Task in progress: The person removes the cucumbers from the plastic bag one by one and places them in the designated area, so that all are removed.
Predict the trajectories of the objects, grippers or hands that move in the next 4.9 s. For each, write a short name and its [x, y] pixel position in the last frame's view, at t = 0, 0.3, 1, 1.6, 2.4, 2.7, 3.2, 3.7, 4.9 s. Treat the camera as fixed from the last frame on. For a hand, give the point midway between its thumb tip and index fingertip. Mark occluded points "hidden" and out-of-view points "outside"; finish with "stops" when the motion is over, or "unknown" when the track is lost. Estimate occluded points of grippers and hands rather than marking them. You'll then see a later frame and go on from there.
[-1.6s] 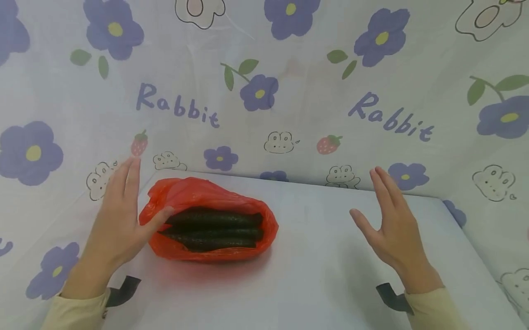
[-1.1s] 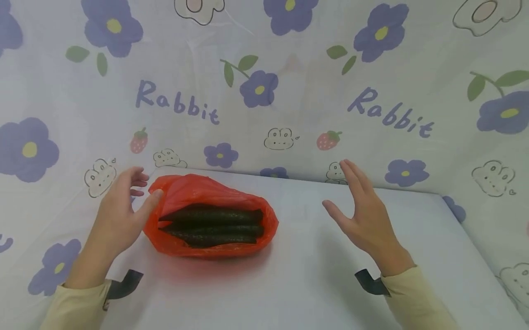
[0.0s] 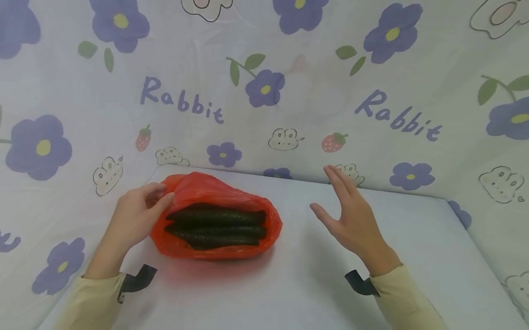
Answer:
left hand: [185, 189] [186, 184] [189, 179] stops
right hand: [319, 186] [310, 187] [277, 198] [246, 208] [241, 209] [241, 205] [240, 213] [241, 213] [239, 206]

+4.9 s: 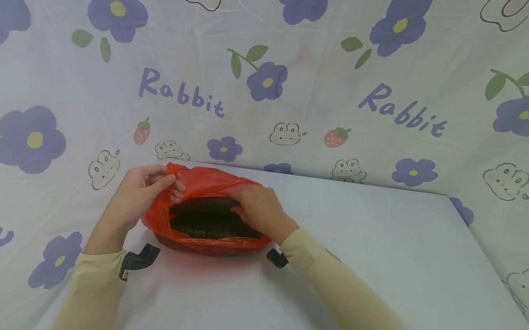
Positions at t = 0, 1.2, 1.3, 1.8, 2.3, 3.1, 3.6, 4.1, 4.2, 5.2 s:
dark green cucumber: [216, 207] [227, 186] [230, 185] [248, 183] [267, 182] [294, 181] [310, 183] [321, 186] [323, 188] [330, 201]
right hand: [240, 203] [263, 187] [267, 184] [284, 185] [300, 183] [325, 183] [337, 185] [348, 188] [349, 189] [353, 200]

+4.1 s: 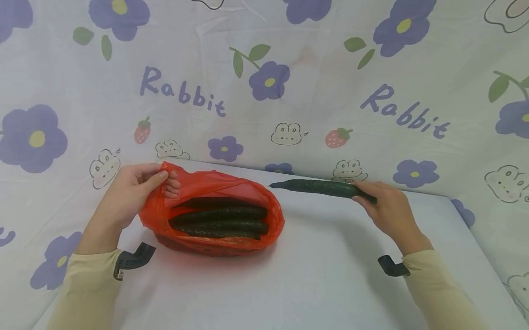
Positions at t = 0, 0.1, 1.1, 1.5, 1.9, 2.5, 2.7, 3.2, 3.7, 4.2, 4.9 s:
dark green cucumber: [323, 187] [324, 188] [331, 202] [332, 206] [331, 209] [331, 211] stops
right hand: [349, 189] [350, 190] [354, 201] [355, 205] [355, 209] [353, 211] [352, 211] [351, 211] stops

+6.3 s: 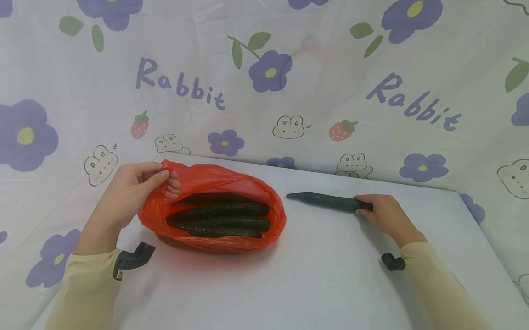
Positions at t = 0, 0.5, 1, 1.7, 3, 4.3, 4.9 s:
right hand: [352, 202] [352, 201] [345, 188] [321, 180] [278, 195] [250, 208] [248, 223]

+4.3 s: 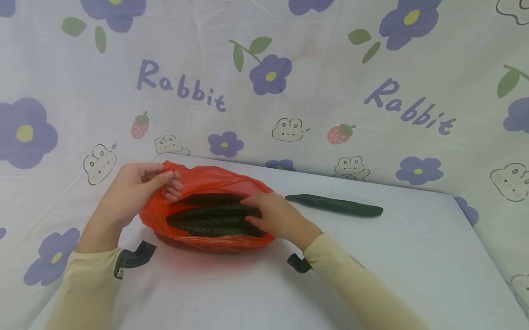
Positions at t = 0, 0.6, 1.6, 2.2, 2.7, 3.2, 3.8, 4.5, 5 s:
dark green cucumber: [222, 223] [222, 223] [222, 223] [223, 223] [222, 223] [223, 218] [225, 214] [231, 210] [236, 208]
right hand: [250, 209] [248, 223] [258, 219] [258, 220] [258, 219] [256, 214] [257, 211] [264, 204] [274, 204]

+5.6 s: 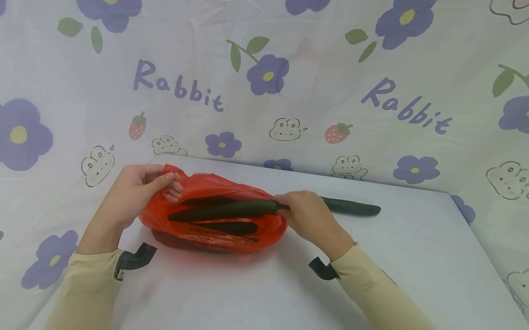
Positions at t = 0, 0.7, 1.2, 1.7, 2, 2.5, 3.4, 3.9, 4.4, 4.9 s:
dark green cucumber: [241, 208] [258, 205] [271, 202] [284, 198] [291, 197] [309, 197] [340, 200] [345, 206] [344, 211] [341, 215]
right hand: [280, 207] [295, 204] [308, 201] [319, 199] [327, 198] [341, 199] [369, 202] [373, 208] [372, 212] [367, 215]

